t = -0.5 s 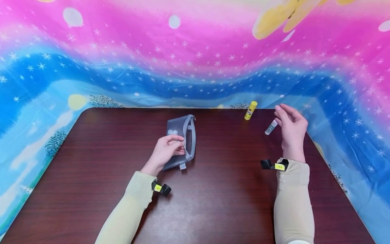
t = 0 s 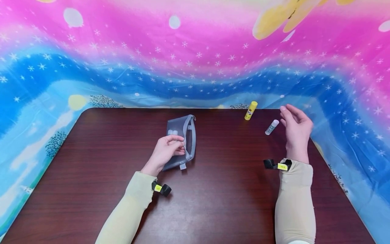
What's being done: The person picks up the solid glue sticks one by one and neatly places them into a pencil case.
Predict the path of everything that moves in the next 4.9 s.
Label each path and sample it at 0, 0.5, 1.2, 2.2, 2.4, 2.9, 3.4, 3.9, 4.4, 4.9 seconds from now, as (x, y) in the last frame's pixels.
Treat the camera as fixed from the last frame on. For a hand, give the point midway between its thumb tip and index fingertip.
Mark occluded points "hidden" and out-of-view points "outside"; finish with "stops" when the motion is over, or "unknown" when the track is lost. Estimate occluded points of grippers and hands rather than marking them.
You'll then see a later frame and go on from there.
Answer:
right hand: (286, 105) (286, 108) (280, 116) (273, 126) (274, 127) (274, 127) (274, 125) (273, 124) (274, 122) (274, 120)

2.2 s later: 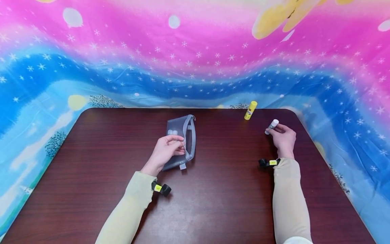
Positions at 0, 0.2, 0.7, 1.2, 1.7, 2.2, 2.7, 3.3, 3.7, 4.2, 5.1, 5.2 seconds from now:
white glue stick with green label: (272, 127) (272, 127) (272, 126) (273, 124) (272, 123) (273, 121) (273, 120) (272, 118) (272, 117) (271, 116) (271, 113) (271, 112)
right hand: (274, 126) (274, 127) (274, 127) (274, 125) (273, 123) (274, 121) (274, 120) (273, 118) (274, 117) (273, 116) (273, 113) (273, 113)

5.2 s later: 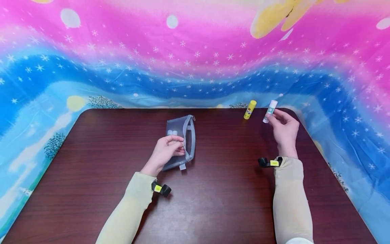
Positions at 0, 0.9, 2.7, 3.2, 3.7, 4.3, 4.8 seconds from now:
white glue stick with green label: (270, 111) (268, 108) (245, 111) (235, 114) (227, 117) (219, 122) (214, 125)
right hand: (272, 112) (271, 109) (249, 111) (239, 115) (231, 118) (222, 123) (217, 126)

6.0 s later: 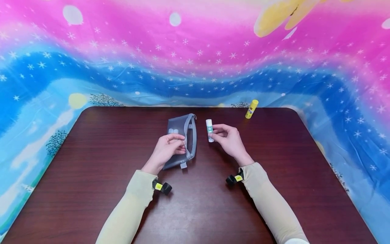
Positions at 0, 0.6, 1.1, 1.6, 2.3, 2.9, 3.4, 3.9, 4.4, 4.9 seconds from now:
white glue stick with green label: (210, 131) (204, 131) (201, 131) (198, 132) (195, 134) hidden hidden hidden hidden hidden
right hand: (212, 131) (206, 132) (203, 131) (200, 131) (197, 132) (196, 132) (199, 130) (203, 128) (211, 121) (219, 116)

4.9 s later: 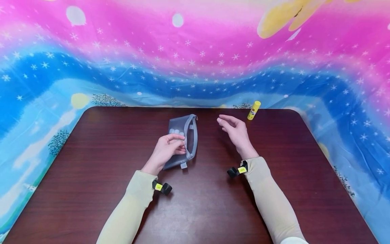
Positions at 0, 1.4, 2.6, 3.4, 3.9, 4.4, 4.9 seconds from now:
right hand: (221, 117) (248, 119) (255, 115) stops

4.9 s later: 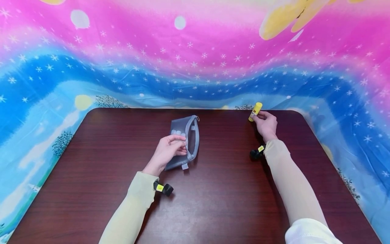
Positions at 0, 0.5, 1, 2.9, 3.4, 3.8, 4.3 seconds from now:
yellow glue stick: (255, 112) (253, 112) (250, 113) (244, 115) stops
right hand: (257, 113) (254, 114) (251, 115) (245, 117) stops

